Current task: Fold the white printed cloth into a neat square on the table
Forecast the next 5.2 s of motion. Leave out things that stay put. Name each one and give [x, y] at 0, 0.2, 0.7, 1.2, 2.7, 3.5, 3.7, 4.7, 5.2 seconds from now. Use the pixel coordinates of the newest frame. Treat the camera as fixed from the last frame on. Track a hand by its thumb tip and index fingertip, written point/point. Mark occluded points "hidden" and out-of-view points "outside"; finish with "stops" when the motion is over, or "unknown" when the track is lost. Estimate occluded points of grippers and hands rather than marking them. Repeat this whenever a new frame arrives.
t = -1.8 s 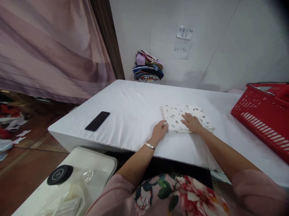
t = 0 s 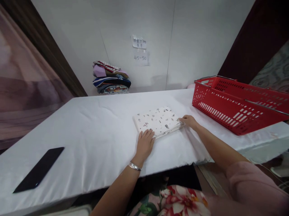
left hand: [154, 138]/[155, 133] [153, 138]/[155, 133] [154, 138]/[155, 133] [154, 138]/[155, 133] [153, 139]/[156, 134] [143, 125]/[141, 121] [146, 124]/[142, 119] stops
right hand: [179, 119]/[182, 122] [180, 118]/[183, 120] [181, 117]/[184, 120] [181, 122]/[183, 124] [163, 120]/[162, 113] unknown

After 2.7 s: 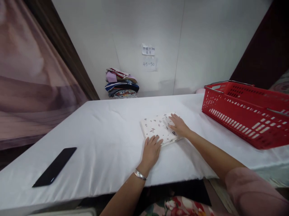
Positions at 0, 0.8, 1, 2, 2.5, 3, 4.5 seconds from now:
folded white printed cloth: [162, 128] [162, 128] [162, 128] [162, 128] [165, 130] [164, 130] [156, 137]
left hand: [159, 146]/[163, 140] [150, 130]/[148, 126] [153, 129]/[149, 124] [153, 130]/[149, 125] [153, 130]/[150, 125] [151, 132]/[144, 129] [131, 145]/[131, 139]

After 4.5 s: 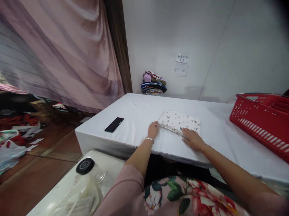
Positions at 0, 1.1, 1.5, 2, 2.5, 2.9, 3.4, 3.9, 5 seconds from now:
folded white printed cloth: [180, 123] [181, 123] [181, 124] [181, 124] [181, 124] [182, 125] [174, 119] [171, 118] [171, 118]
left hand: [158, 125]/[158, 121] [155, 124]/[157, 122] [173, 124]/[173, 121] [172, 125]/[172, 122] [168, 117]/[167, 116] [166, 115]/[162, 116] [159, 115]/[156, 116] stops
right hand: [183, 139]/[181, 130] [176, 134]/[172, 128] [176, 135]/[172, 128] [185, 124]/[185, 120] [190, 125]/[191, 121] [193, 126]/[197, 122] [185, 118]/[185, 115] [165, 113]/[165, 109] [170, 115]/[170, 112]

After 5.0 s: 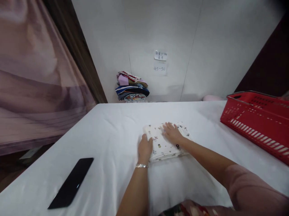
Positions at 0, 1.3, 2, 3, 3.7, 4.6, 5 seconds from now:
left hand: [151, 138]/[146, 134] [151, 139]/[147, 135] [151, 138]/[146, 134] [152, 137]/[146, 133] [152, 137]/[146, 133] [187, 150]/[186, 151] [187, 147]/[186, 150]
right hand: [164, 132]/[163, 126] [171, 134]/[170, 129] [171, 143]/[167, 138] [196, 140]/[201, 144] [196, 145]/[201, 147] [196, 144]/[201, 146] [198, 142]/[201, 144]

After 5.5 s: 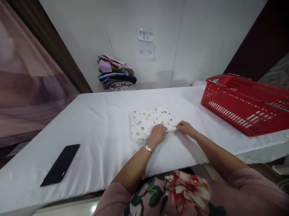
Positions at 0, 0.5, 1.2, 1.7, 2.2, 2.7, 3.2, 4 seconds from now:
left hand: [168, 132]/[166, 132] [165, 135]/[166, 132] [170, 135]/[169, 134] [156, 137]/[156, 136] [149, 139]/[150, 139] [154, 136]/[154, 139] [155, 132]/[153, 125] [145, 118]/[142, 113]
right hand: [175, 126]/[178, 127] [173, 126]/[176, 130] [178, 127]/[180, 128] [169, 136]/[164, 129] [172, 135]/[166, 132] [172, 135]/[165, 132] [159, 118]/[157, 114] [160, 115]/[161, 110]

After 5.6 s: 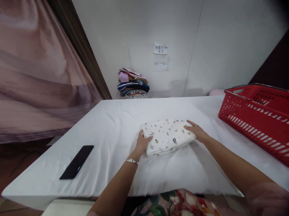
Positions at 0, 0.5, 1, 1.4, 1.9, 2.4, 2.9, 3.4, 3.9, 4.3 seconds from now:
folded white printed cloth: [168, 136] [174, 133] [172, 134] [175, 137] [176, 138] [176, 139] [177, 140] [177, 141] [176, 137] [173, 137]
left hand: [152, 136]/[143, 130] [161, 141]/[149, 136] [167, 147]/[157, 140] [162, 145]/[164, 146] [169, 158]/[167, 150] [169, 157]/[165, 150] [171, 160]/[166, 150] [164, 149]/[165, 151] [167, 151]/[165, 149] [166, 152]/[164, 148]
right hand: [184, 125]/[187, 120] [192, 128]/[195, 124] [190, 131]/[190, 123] [171, 157]/[166, 148] [168, 158]/[163, 152] [168, 158]/[163, 152] [170, 155]/[164, 151] [169, 158]/[163, 154] [174, 156]/[168, 148] [197, 141]/[192, 136]

